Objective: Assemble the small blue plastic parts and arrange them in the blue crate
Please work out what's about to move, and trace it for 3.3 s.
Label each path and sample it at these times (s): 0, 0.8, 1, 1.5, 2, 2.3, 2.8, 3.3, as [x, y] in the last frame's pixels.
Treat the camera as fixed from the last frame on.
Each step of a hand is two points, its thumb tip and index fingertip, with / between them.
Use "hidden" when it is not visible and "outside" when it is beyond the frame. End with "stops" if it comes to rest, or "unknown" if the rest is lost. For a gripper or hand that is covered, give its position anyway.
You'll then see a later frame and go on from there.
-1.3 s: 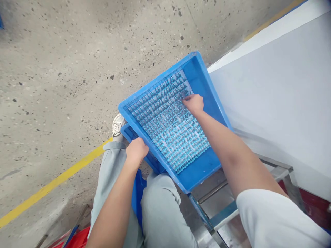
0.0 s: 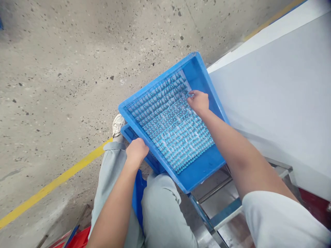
small blue plastic part: [190, 96] [188, 97] [187, 97] [188, 95] [191, 94] [192, 98] [199, 141] hidden
left hand: [143, 147]/[142, 147] [143, 147]/[142, 146] [143, 147]/[142, 146] [143, 147]/[142, 147] [143, 147]/[142, 146] [143, 147]/[142, 146] [142, 147]/[140, 148] [103, 214]/[108, 201]
right hand: [190, 98]/[189, 94] [187, 98]/[188, 98] [187, 99]/[187, 98] [187, 96]/[188, 97] [191, 94]/[189, 98] [191, 99]/[192, 99] [196, 143]/[194, 141] [164, 239]/[172, 207]

